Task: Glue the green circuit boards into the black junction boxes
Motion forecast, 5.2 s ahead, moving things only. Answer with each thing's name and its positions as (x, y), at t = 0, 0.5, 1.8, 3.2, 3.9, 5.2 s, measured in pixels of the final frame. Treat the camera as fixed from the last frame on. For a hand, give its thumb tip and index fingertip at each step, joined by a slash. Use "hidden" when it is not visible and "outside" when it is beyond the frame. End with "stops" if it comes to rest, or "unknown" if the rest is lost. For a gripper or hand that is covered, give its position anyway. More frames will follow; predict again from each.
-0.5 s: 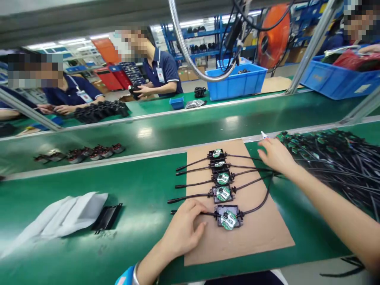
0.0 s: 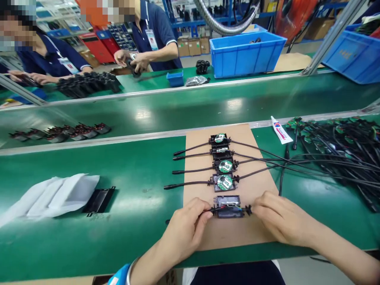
cabled black junction box with green board: (228, 207) (228, 206) (226, 203) (228, 202) (227, 200) (227, 207)
left hand: (207, 212)/(211, 215) (213, 205)/(216, 209) (208, 206)/(213, 204) (217, 218)/(232, 208) (226, 222)/(238, 201) (211, 179)/(209, 186)
right hand: (263, 210)/(253, 214) (252, 214)/(250, 224) (236, 219)/(226, 205) (242, 194)/(248, 206) (245, 196)/(246, 205) (235, 186)/(232, 186)

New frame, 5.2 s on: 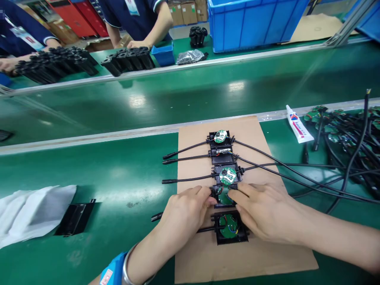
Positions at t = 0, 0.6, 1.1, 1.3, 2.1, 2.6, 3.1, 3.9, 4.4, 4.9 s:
left hand: (210, 195)/(207, 202) (203, 202)/(211, 196) (203, 204)/(208, 191) (205, 203)/(215, 191) (216, 207)/(235, 198) (214, 210)/(237, 197) (206, 186)/(217, 178) (207, 178)/(210, 180) (206, 176)/(209, 179) (212, 176)/(213, 180)
right hand: (241, 205)/(236, 202) (234, 207)/(227, 200) (232, 207)/(227, 201) (240, 209)/(232, 201) (247, 194)/(246, 199) (246, 193)/(244, 196) (252, 178)/(241, 177) (277, 157)/(265, 155) (255, 173)/(248, 170) (251, 179)/(249, 183)

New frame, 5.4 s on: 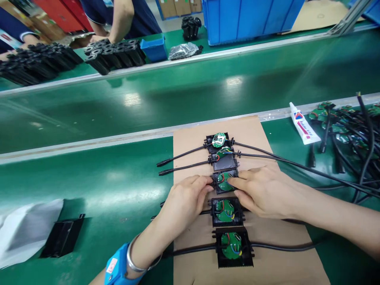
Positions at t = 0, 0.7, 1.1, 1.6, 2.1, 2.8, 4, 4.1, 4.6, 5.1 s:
cabled black junction box with green board: (226, 181) (225, 181) (225, 181) (228, 183) (229, 180) (229, 180) hidden hidden hidden (226, 196)
left hand: (209, 185)/(212, 183) (207, 183)/(207, 190) (206, 184)/(210, 179) (210, 196)/(221, 177) (218, 192)/(230, 190) (219, 195)/(236, 182) (213, 184)/(213, 185) (213, 184)/(213, 186) (217, 194)/(216, 190) (201, 168)/(204, 163)
right hand: (237, 190)/(232, 187) (237, 190)/(232, 188) (238, 192)/(236, 192) (248, 194)/(237, 186) (247, 183)/(247, 187) (250, 181)/(254, 188) unknown

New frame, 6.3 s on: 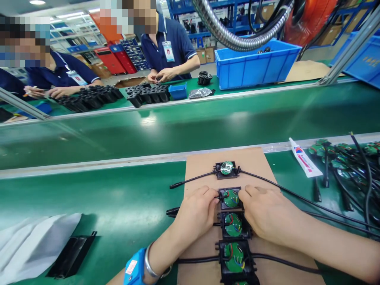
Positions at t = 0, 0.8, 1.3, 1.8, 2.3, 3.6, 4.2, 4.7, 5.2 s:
left hand: (214, 199)/(218, 199) (215, 197)/(215, 207) (213, 200)/(217, 195) (214, 211)/(225, 193) (225, 208)/(235, 209) (224, 206)/(239, 197) (210, 168)/(211, 169) (213, 169)/(214, 171) (212, 170)/(214, 174)
right hand: (249, 207)/(245, 206) (242, 208)/(235, 207) (242, 211)/(238, 211) (250, 209)/(238, 196) (248, 197)/(248, 204) (247, 192)/(243, 195) (243, 172)/(242, 173) (236, 166)/(234, 167) (234, 176)/(230, 177)

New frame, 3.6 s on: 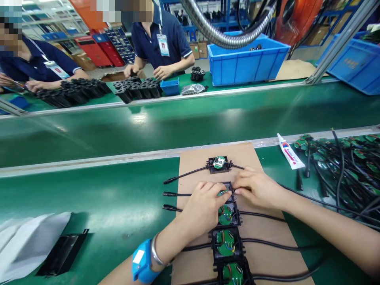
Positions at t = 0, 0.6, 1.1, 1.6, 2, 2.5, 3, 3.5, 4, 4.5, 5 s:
left hand: (216, 197)/(230, 189) (202, 162)/(204, 163) (205, 163)/(206, 165) (205, 165)/(206, 169) (206, 166)/(209, 165) (203, 165)/(208, 167) (203, 169)/(205, 174) (204, 174)/(212, 165) (217, 173)/(220, 173) (216, 173)/(220, 170) (216, 173)/(225, 167)
right hand: (237, 183)/(234, 186) (233, 164)/(232, 166) (227, 160)/(226, 160) (225, 170)/(221, 171) (225, 171)/(223, 172) (225, 172)/(221, 172) (225, 172)/(223, 174) (226, 172)/(223, 172) (236, 170)/(231, 171) (233, 164)/(231, 169) (233, 167)/(230, 169)

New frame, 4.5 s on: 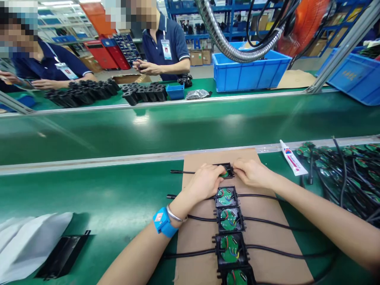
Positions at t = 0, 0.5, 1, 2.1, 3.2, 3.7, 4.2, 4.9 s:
cabled black junction box with green board: (237, 276) (237, 276) (237, 276) (237, 276) (227, 214) (185, 152) (185, 138) (185, 138)
cabled black junction box with green board: (224, 171) (225, 172) (227, 171) (224, 178) (223, 178) (188, 133) (185, 123) (185, 123)
left hand: (220, 178)/(225, 175) (220, 178)/(229, 172) (224, 182)/(230, 177) (212, 276)/(211, 230) (200, 210)/(196, 198) (168, 146)/(166, 140) (155, 144)/(151, 135) (43, 259)/(29, 242)
right hand: (237, 169)/(235, 174) (237, 172)/(234, 174) (236, 169)/(233, 175) (265, 272)/(249, 231) unknown

